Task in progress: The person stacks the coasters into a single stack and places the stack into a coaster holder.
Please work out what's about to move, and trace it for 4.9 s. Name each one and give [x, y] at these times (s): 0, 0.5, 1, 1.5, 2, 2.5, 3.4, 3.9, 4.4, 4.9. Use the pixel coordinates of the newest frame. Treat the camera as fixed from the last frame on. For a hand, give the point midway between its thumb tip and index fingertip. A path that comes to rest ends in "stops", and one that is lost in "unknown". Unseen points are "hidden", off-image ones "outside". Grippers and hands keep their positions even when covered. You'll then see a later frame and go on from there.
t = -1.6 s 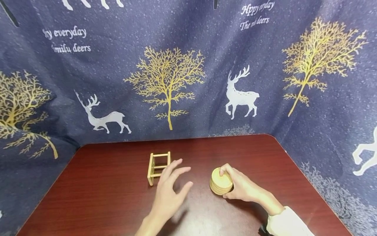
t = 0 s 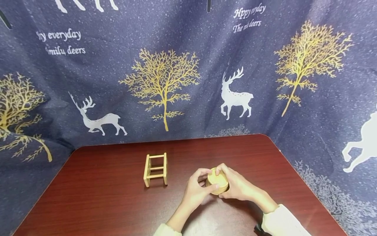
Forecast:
stack of round wooden coasters: [217, 181] [217, 181] [218, 181] [219, 180] [218, 181] [214, 179] [211, 176] [209, 174] [209, 171] [212, 171]
left hand: [215, 180] [214, 179] [215, 179] [215, 178] [215, 178] [209, 175] [203, 171] [200, 169] stops
right hand: [218, 187] [218, 187] [220, 186] [221, 186] [220, 186] [216, 185] [211, 178] [210, 174] [209, 172] [206, 171]

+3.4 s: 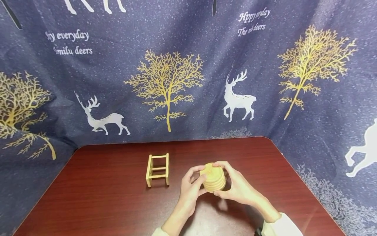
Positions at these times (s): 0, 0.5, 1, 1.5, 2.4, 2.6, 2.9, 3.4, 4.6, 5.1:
stack of round wooden coasters: [213, 178] [212, 175] [212, 172] [214, 172] [216, 172] [218, 172] [219, 172] [218, 173] [210, 172] [208, 170]
left hand: [205, 172] [203, 170] [200, 168] [202, 169] [204, 171] [205, 171] [206, 171] [207, 171] [200, 173] [197, 172]
right hand: [213, 179] [212, 175] [212, 173] [209, 172] [210, 171] [211, 171] [212, 171] [212, 173] [203, 171] [200, 170]

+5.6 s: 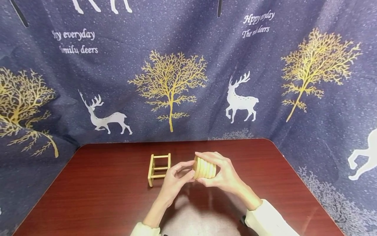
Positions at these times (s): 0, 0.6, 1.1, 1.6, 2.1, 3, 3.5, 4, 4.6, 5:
stack of round wooden coasters: [204, 168] [198, 166] [192, 164] [184, 161] [175, 159] [164, 158] [161, 158] [158, 159] [156, 162] [156, 163]
left hand: [193, 169] [187, 166] [181, 164] [174, 162] [166, 160] [153, 157] [151, 158] [149, 158] [148, 162] [148, 163]
right hand: [196, 167] [189, 165] [183, 164] [176, 162] [166, 159] [154, 158] [152, 158] [150, 159] [149, 162] [148, 163]

